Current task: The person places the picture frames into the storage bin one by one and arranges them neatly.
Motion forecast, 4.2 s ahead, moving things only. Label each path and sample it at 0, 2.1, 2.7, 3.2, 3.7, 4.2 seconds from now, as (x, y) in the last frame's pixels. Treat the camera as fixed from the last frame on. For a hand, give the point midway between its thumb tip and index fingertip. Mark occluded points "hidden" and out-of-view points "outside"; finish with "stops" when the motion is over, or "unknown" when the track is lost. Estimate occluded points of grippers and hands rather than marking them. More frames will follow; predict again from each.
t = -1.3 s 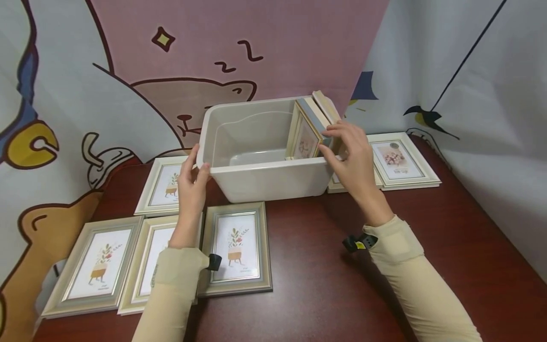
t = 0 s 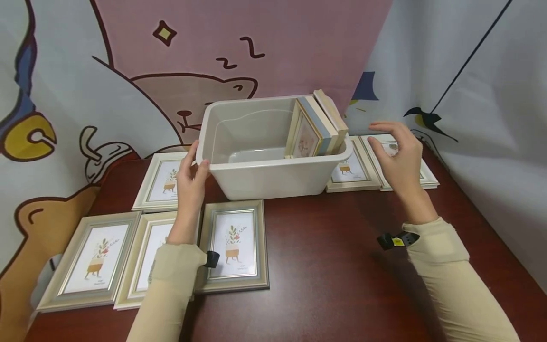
white picture frame with pink flower print: (387, 157) hidden (416, 174) (424, 148) (427, 123) (431, 84)

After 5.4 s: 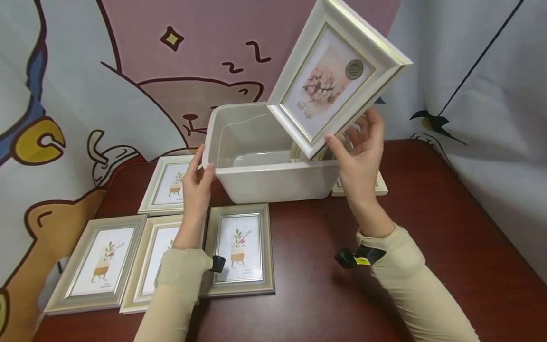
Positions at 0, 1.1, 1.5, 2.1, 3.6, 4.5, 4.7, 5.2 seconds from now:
white picture frame with pink flower print: (332, 82) (319, 107) (308, 114) (305, 135) stops
right hand: (348, 120) (342, 128) (339, 119) (325, 136) (350, 146) (378, 148) (382, 146) (379, 141)

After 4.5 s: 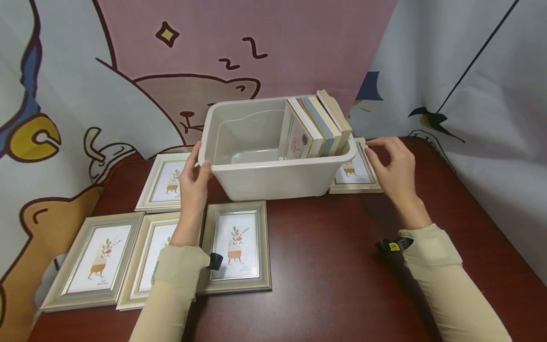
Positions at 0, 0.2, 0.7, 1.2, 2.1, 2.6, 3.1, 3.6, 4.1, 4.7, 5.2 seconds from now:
cream picture frame with plant print: (353, 167) (353, 167) (353, 167) (350, 167) (355, 174) (363, 166) (378, 142) (389, 114) (400, 87) (400, 57) (366, 54)
right hand: (375, 145) (380, 144) (377, 139) (370, 145) (378, 149) (399, 136) (431, 117) (454, 93) (479, 68) (490, 43) (464, 34)

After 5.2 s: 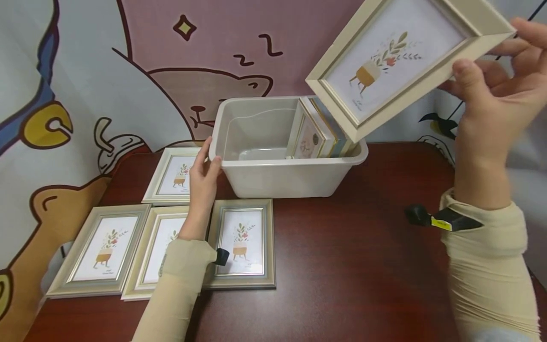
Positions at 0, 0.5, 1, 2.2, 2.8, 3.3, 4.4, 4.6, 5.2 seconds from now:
cream picture frame with plant print: (397, 55) (340, 69) (310, 91) (302, 132) stops
right hand: (490, 40) (417, 56) (362, 85) (322, 132) (316, 139) (329, 143) (306, 184) (296, 196) (280, 210)

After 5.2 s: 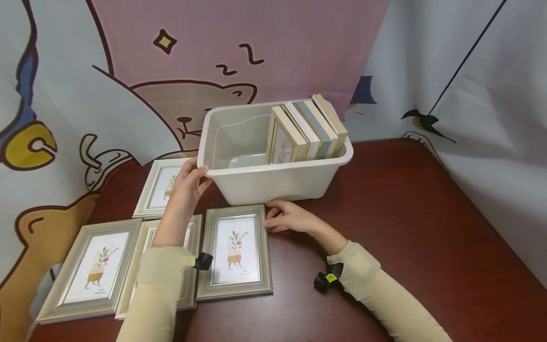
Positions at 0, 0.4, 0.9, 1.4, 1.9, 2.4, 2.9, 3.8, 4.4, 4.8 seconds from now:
gray-gold picture frame with plant print: (236, 251) (240, 253) (253, 259) (261, 260) (270, 253) (287, 224) (293, 173) (292, 87) (274, 127) (271, 137)
right hand: (271, 214) (270, 220) (276, 221) (283, 220) (294, 208) (322, 185) (349, 139) (351, 91) (305, 130) (289, 139)

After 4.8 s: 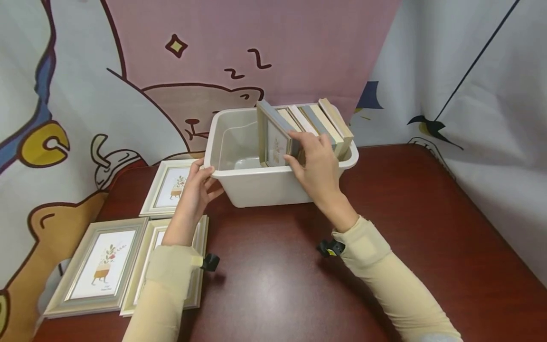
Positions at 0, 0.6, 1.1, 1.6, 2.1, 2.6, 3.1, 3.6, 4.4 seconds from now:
left hand: (217, 163) (217, 165) (217, 164) (217, 164) (217, 164) (217, 163) (212, 165) (199, 196) (202, 231)
right hand: (294, 142) (294, 150) (299, 146) (313, 143) (354, 141) (356, 152) stops

